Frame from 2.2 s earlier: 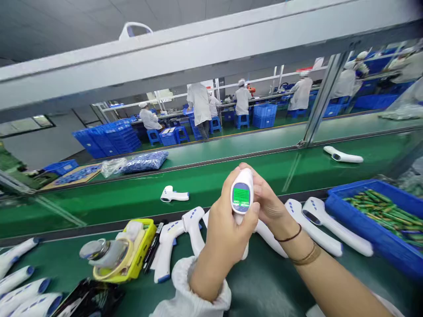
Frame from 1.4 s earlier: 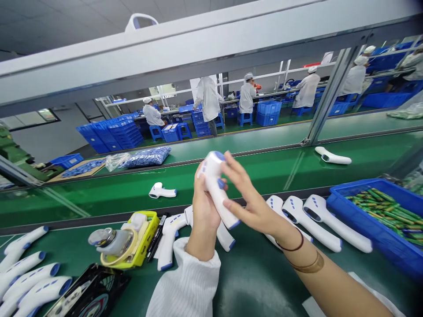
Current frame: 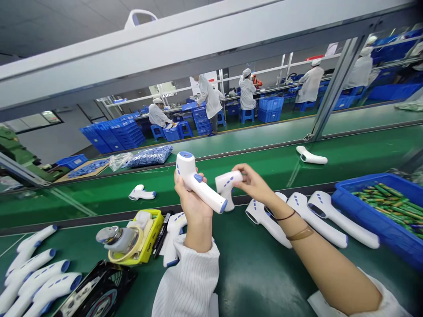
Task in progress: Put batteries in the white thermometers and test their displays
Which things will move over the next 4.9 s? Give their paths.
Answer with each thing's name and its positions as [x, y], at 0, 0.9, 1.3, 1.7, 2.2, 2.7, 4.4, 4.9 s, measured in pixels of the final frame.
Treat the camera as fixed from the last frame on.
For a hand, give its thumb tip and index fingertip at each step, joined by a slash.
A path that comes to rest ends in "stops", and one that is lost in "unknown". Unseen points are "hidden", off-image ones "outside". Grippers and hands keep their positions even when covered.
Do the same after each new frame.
white infrared thermometer: [197, 182] [223, 195] [121, 196] stops
white infrared thermometer: [226, 187] [247, 171] [249, 173] [263, 176] [276, 181] [276, 181] [189, 182] [161, 182]
white infrared thermometer: [310, 157] [310, 157] [310, 157] [310, 157] [310, 157] [310, 157] [310, 157] [219, 170]
left hand: [180, 176]/[181, 167] [226, 184]/[216, 180] [240, 178]/[238, 168] [256, 185]/[242, 160] [271, 194]/[256, 160] [269, 192]/[253, 161] unknown
right hand: [232, 182]/[233, 173] [251, 165]/[256, 156] [252, 167]/[251, 157] [259, 165]/[250, 152] [269, 164]/[260, 157] [267, 171]/[258, 158] [220, 199]/[215, 196] [215, 165]/[217, 163]

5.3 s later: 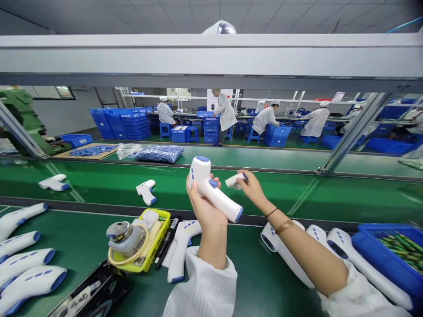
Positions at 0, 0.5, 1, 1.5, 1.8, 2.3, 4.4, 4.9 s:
white infrared thermometer: [211, 188] [239, 194] [245, 212] [139, 198] stops
white infrared thermometer: [235, 180] [289, 193] [288, 196] [276, 200] [282, 203] [287, 206] [226, 204] [226, 192]
left hand: [195, 180]/[193, 172] [236, 183]/[226, 173] [241, 201]/[231, 196] [306, 213]/[284, 184] [313, 216]/[290, 181] [322, 219]/[296, 181] unknown
right hand: [238, 179]/[238, 175] [318, 173]/[304, 174] [313, 176]/[301, 178] [305, 181]/[279, 183] [305, 183]/[289, 177] [302, 186]/[286, 179] [253, 215]/[254, 214] unknown

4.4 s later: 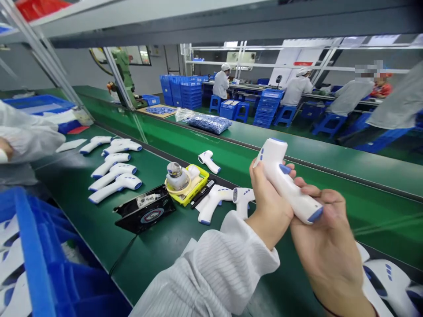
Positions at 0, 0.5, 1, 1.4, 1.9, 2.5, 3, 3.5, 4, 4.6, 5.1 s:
white infrared thermometer: [283, 180] [295, 171] [292, 174] [283, 177] [286, 175] [262, 182] [220, 165] stops
white infrared thermometer: [243, 200] [243, 200] [252, 204] [365, 193] [362, 197] [337, 197] [347, 205] [359, 216] [367, 218] [371, 216] [295, 177]

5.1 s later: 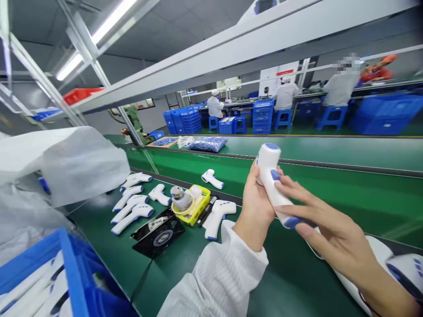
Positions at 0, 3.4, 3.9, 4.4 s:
white infrared thermometer: [211, 179] [174, 177] [157, 182] [157, 182]
white infrared thermometer: [272, 180] [178, 191] stops
right hand: [291, 220]/[282, 199] [179, 178]/[181, 176] [174, 179]/[168, 178] unknown

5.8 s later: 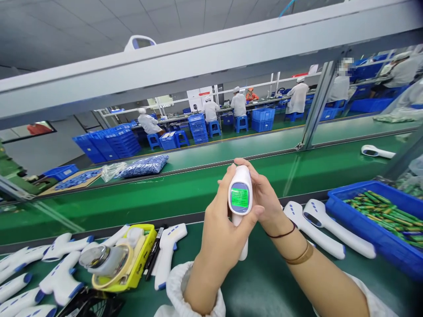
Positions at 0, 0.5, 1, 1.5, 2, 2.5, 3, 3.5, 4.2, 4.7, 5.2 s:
white infrared thermometer: [240, 197] [249, 199] [251, 202] [242, 199] [195, 193] [181, 197] [189, 195] [194, 193] [114, 219] outside hidden
white infrared thermometer: [282, 226] [282, 226] [282, 226] [282, 226] [282, 226] [282, 226] [281, 223] [250, 177] hidden hidden [247, 194]
left hand: [259, 203]/[236, 165] [264, 209]/[240, 168] [258, 206]/[239, 168] [250, 199]/[227, 168] [184, 187]/[194, 182] [157, 192]/[169, 183] [172, 188]/[166, 181] [180, 183]/[173, 177] [118, 200]/[98, 182] outside outside
right hand: [245, 170]/[234, 163] [249, 175]/[240, 170] [252, 184]/[243, 172] [247, 185]/[239, 168] [205, 239]/[196, 232] [207, 215]/[208, 211] [264, 227]/[259, 205] [250, 178]/[252, 155] unknown

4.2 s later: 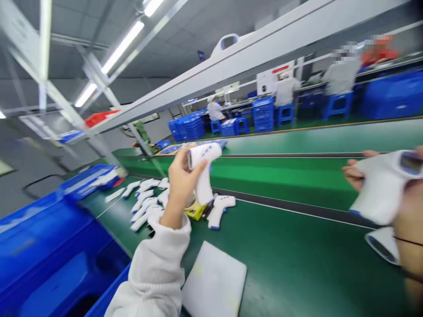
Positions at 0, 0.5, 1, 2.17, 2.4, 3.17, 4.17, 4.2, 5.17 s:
white infrared thermometer: [202, 169] [131, 236] hidden hidden hidden hidden hidden hidden [139, 218]
white infrared thermometer: hidden hidden [312, 188] [296, 183] [298, 184] [292, 178] [246, 171] [243, 171] [233, 166]
left hand: [203, 161]/[194, 149] [130, 222]/[131, 222] [154, 190]/[153, 185] [316, 192]/[302, 162] [318, 191]/[305, 162] [309, 182]/[286, 161] [235, 169]/[243, 165] [232, 168]/[240, 164] [229, 160]/[227, 157]

